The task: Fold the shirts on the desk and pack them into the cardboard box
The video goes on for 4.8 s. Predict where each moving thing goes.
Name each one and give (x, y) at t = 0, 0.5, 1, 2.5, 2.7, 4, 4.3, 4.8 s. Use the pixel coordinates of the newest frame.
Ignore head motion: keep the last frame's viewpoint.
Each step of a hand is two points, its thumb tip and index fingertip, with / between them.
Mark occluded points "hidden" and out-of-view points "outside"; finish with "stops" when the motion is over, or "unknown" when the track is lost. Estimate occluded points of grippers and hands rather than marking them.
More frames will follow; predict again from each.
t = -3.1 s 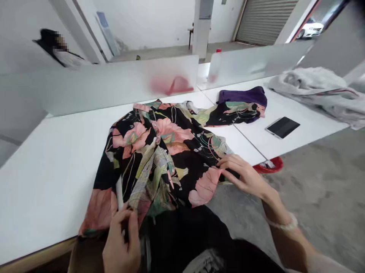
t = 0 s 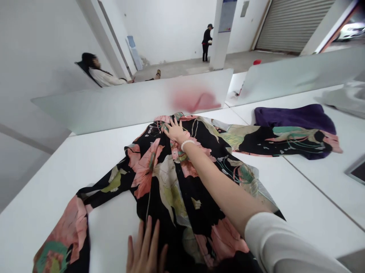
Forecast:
black floral shirt: (185, 190) (181, 186) (187, 200) (204, 217) (197, 209) (205, 224) (209, 210) (199, 208)
right hand: (164, 129)/(165, 125) (183, 140)/(178, 135) (298, 244)/(285, 226) outside/(224, 267) outside/(221, 266) (209, 250)/(198, 224) (217, 254)/(205, 228) (194, 154)/(192, 146)

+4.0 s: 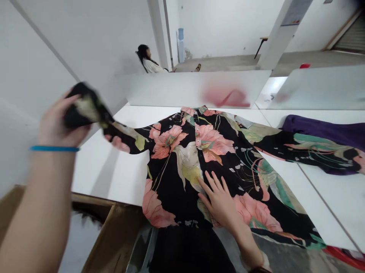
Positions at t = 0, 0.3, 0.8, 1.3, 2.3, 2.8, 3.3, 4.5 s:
black floral shirt: (202, 167) (207, 165) (201, 171) (201, 167) (199, 167) (203, 158) (199, 158) (199, 163)
left hand: (73, 99)/(81, 88) (180, 119)/(181, 113) (167, 157)/(169, 154) (158, 147)/(154, 141) (163, 144)/(162, 137) (171, 139)/(171, 133) (201, 142)/(202, 139) (171, 122)/(176, 123)
right hand: (200, 194)/(198, 178) (205, 195)/(202, 180) (209, 133)/(209, 127) (212, 124)/(214, 126) (207, 130)/(207, 124) (355, 153)/outside (331, 142)/(324, 141) (212, 127)/(209, 125)

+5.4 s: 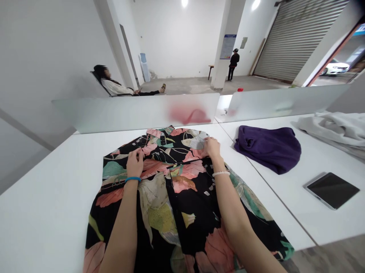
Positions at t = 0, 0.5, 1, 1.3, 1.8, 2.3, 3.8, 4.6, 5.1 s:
black floral shirt: (171, 193) (172, 195) (172, 193) (172, 194) (173, 194) (171, 211) (173, 220) (175, 254) (167, 180)
left hand: (141, 153)/(142, 148) (152, 155)/(152, 149) (150, 157)/(152, 157) (135, 162)/(138, 163) (155, 159)/(159, 156) outside outside unknown
right hand: (206, 142)/(204, 140) (191, 152)/(193, 144) (192, 151)/(194, 144) (194, 150)/(195, 144) (193, 149)/(194, 143) (238, 123)/(231, 111) (299, 261)/(302, 258) outside/(315, 256) (214, 147)/(213, 143)

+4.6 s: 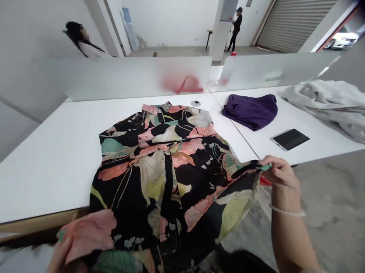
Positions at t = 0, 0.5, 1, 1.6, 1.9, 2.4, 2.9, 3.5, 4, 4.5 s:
black floral shirt: (168, 174) (161, 136) (159, 136) (154, 135) (153, 136) (155, 140) (168, 153) stops
right hand: (269, 168)/(257, 164) (202, 108)/(201, 106) (195, 127)/(193, 120) (209, 152)/(202, 143) (218, 143)/(206, 137) (227, 140)/(214, 136) (238, 160)/(225, 147) (210, 133)/(207, 127) (240, 153)/(247, 156) (235, 149)/(256, 143)

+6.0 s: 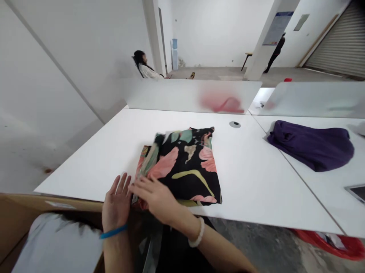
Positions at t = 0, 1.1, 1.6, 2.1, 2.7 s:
black floral shirt: (180, 167) (175, 172) (168, 172) stops
left hand: (117, 185)/(121, 171) (154, 149)/(151, 155) (140, 154)/(141, 153) (170, 157)/(166, 147) (196, 164)/(201, 153)
right hand: (150, 192)/(131, 183) (211, 195)/(201, 177) (206, 200)/(188, 191) (185, 190)/(183, 173) (189, 188)/(187, 174)

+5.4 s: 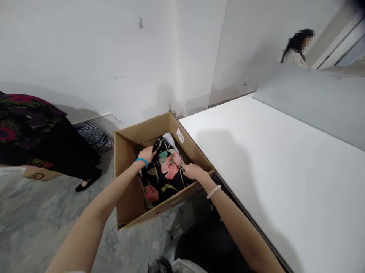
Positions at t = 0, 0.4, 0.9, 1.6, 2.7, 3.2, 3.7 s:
black floral shirt: (164, 173) (164, 172) (166, 165) hidden hidden hidden hidden
left hand: (161, 153)/(159, 147) (175, 154)/(175, 149) (173, 140)/(172, 137) (343, 211)/(353, 217) outside unknown
right hand: (185, 172)/(183, 170) (193, 167)/(189, 166) (192, 171)/(189, 169) unknown

